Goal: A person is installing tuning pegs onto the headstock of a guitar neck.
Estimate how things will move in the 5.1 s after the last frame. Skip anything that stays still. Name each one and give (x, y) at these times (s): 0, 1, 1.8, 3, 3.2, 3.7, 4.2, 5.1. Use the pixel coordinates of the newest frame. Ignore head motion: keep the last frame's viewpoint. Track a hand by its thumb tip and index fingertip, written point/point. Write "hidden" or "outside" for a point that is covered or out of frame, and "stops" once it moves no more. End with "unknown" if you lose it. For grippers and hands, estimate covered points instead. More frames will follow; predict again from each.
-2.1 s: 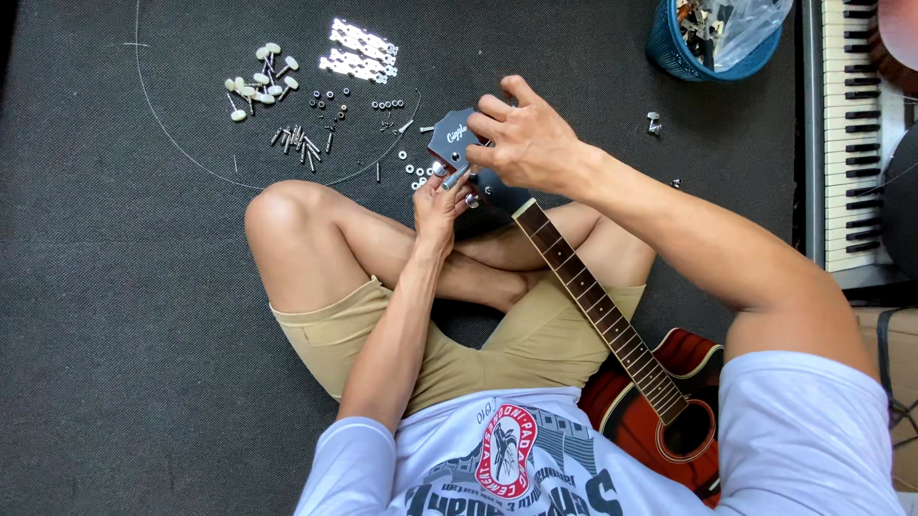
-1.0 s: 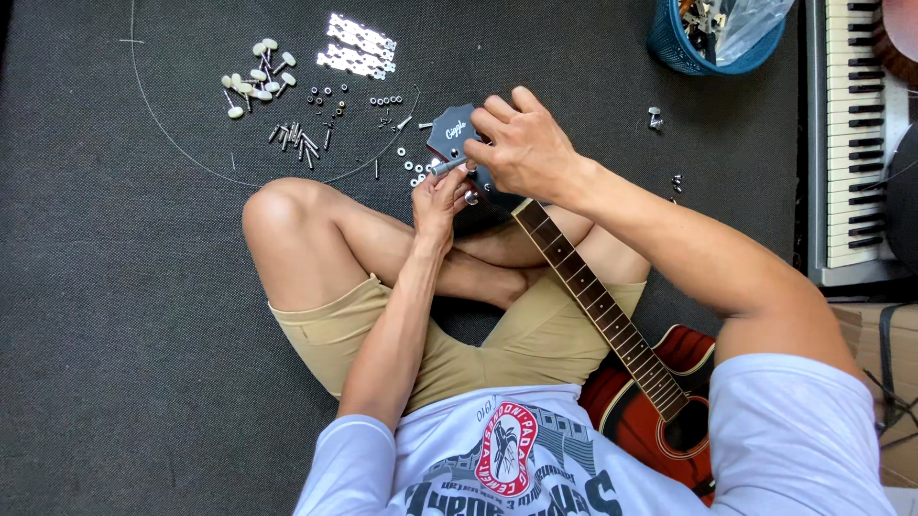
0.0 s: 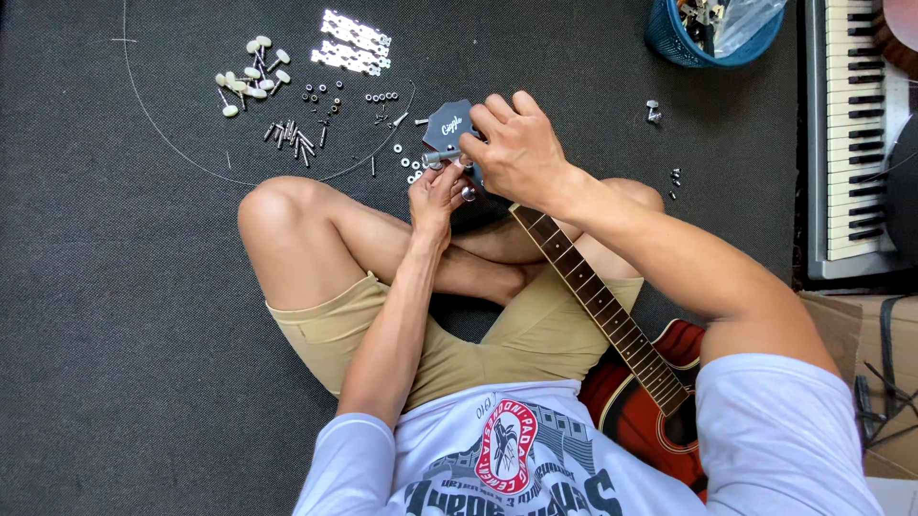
Y-shaped metal socket wrench: (470, 149) (471, 148) (494, 103) (481, 138) (477, 138) (478, 138) (477, 140) (473, 150)
right hand: (483, 143)/(484, 147) (478, 142)/(478, 146) (498, 105)/(504, 95) (494, 142)/(481, 148) (487, 146)/(475, 154) (473, 140)/(478, 150) (463, 153)/(475, 147) (458, 152)/(484, 149)

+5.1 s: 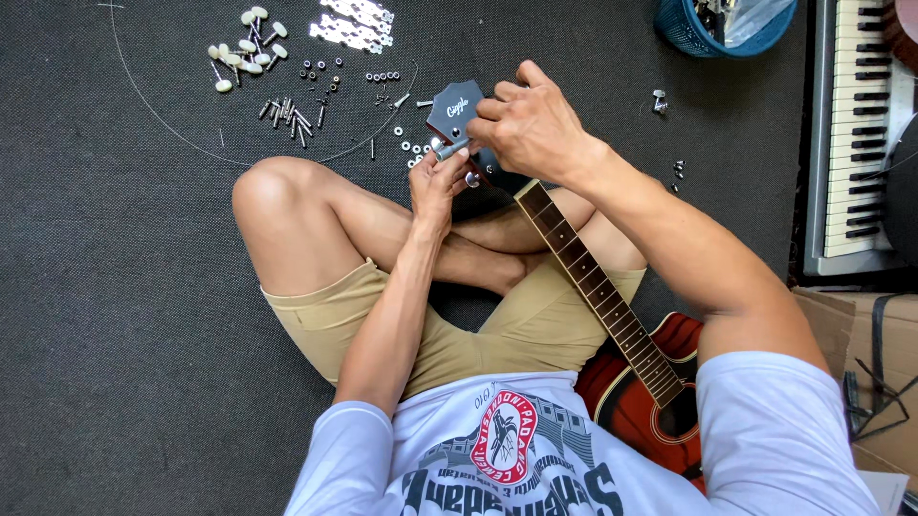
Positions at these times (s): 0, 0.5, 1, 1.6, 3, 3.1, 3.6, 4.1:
red sunburst acoustic guitar: (614, 310) (614, 310) (615, 310) (613, 312) (609, 295) (608, 290) (608, 275) (611, 276)
Y-shaped metal socket wrench: (480, 135) (481, 135) (502, 107) (614, 120) (635, 118) (622, 125) (597, 132) (597, 132)
left hand: (465, 152)/(462, 140) (466, 150)/(461, 144) (465, 154)/(460, 151) (468, 153)/(458, 149) (444, 144)/(451, 155) (443, 146)/(450, 159) (451, 147)/(456, 148) (465, 151)/(459, 142)
right hand: (465, 136)/(492, 134) (463, 137)/(492, 133) (480, 118)/(498, 115) (594, 115)/(598, 132) (628, 98)/(630, 121) (612, 109)/(620, 126) (644, 101)/(658, 76) (654, 109)/(655, 100)

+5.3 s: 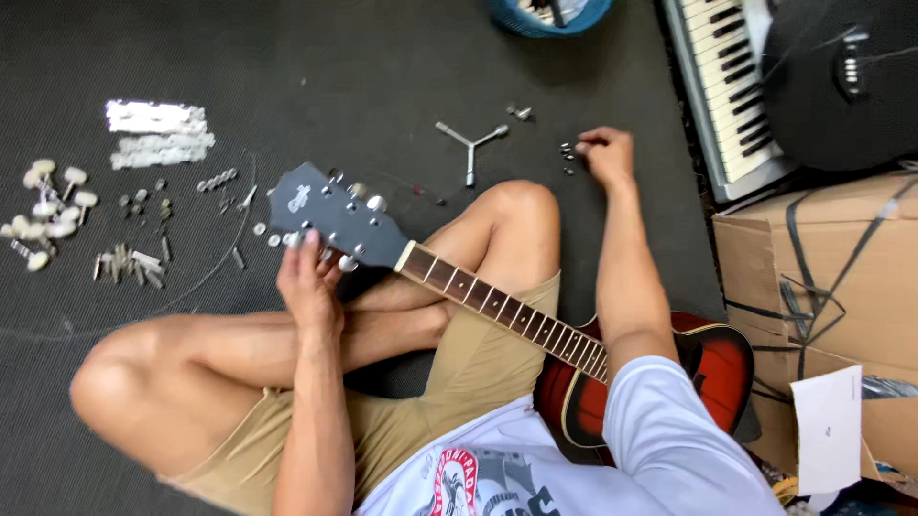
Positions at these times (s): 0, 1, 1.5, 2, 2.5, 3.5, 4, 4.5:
red sunburst acoustic guitar: (534, 327) (508, 317) (519, 319) (482, 303) (500, 316) (518, 314) stops
small metal tuner bushing: hidden (565, 136) (504, 99) (311, 228) (306, 229) hidden hidden (311, 212)
left hand: (314, 229)/(314, 233) (293, 233)/(303, 245) (301, 225)/(314, 230) (298, 226)/(306, 221) (298, 225)/(303, 221) (308, 223)/(306, 218) (300, 225)/(302, 221) (306, 219)/(303, 223)
right hand: (576, 146)/(578, 135) (563, 133)/(573, 139) (504, 103)/(509, 90) (313, 229)/(310, 228) (308, 228)/(306, 225) (309, 220)/(307, 215) (305, 228)/(306, 212) (416, 171)/(427, 169)

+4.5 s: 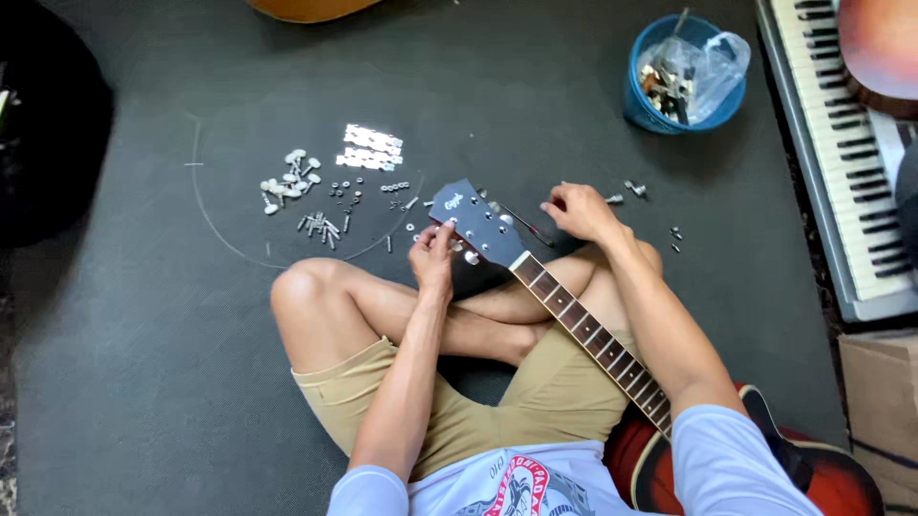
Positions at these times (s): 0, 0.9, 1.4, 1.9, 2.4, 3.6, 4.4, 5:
Y-shaped metal socket wrench: (594, 205) (590, 204) (611, 185) (593, 170) (573, 172) (546, 201) (495, 185) (460, 195)
right hand: (545, 205)/(553, 207) (585, 203)/(587, 196) (606, 184)/(613, 178) (589, 165)/(579, 175) (569, 171)/(566, 150) (531, 192)/(543, 191) (472, 198)/(474, 196) (443, 207)/(447, 205)

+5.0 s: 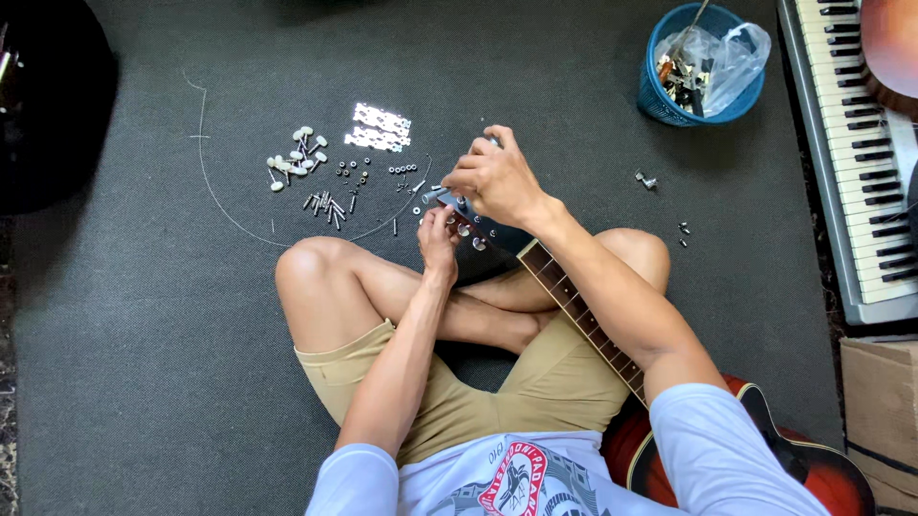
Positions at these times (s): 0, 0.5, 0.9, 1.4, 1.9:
left hand: (450, 205)/(449, 214) (455, 204)/(451, 211) (456, 206)/(453, 214) (455, 205)/(453, 214) (454, 206)/(424, 198)
right hand: (446, 187)/(450, 186) (466, 184)/(448, 190) (474, 180)/(457, 189) (458, 191)/(451, 181) (466, 190)/(456, 193)

